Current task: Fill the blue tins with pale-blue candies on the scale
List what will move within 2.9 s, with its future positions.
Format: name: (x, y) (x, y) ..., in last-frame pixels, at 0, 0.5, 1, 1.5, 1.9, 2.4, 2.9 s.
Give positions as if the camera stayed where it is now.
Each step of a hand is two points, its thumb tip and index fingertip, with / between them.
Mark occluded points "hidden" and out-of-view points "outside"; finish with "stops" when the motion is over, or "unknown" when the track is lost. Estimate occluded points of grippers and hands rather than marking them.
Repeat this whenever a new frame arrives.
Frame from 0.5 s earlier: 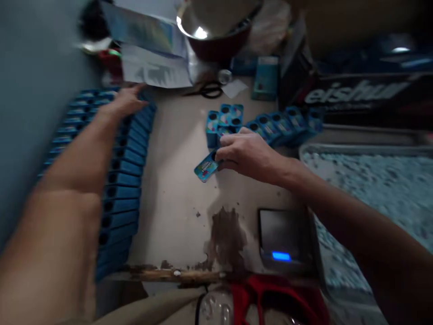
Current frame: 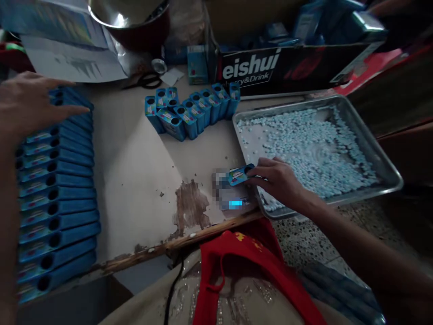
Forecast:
blue tin: (240, 175) (241, 172) (241, 172) (241, 172) (274, 158) (287, 156) (247, 160)
handful of pale-blue candies: hidden hidden hidden (308, 158) (324, 138) (318, 147) (300, 158)
left hand: (91, 112)/(80, 83) (157, 199)/(141, 164) (188, 195)/(177, 177) (237, 193)/(217, 164) (272, 165)/(264, 150) (287, 163)/(283, 151) (249, 171)/(233, 156)
right hand: (248, 175)/(244, 180) (288, 193)/(277, 168) (264, 179)/(262, 179) (301, 143)/(300, 147) (334, 114)/(306, 127) (347, 109)/(307, 126) (296, 151)/(301, 149)

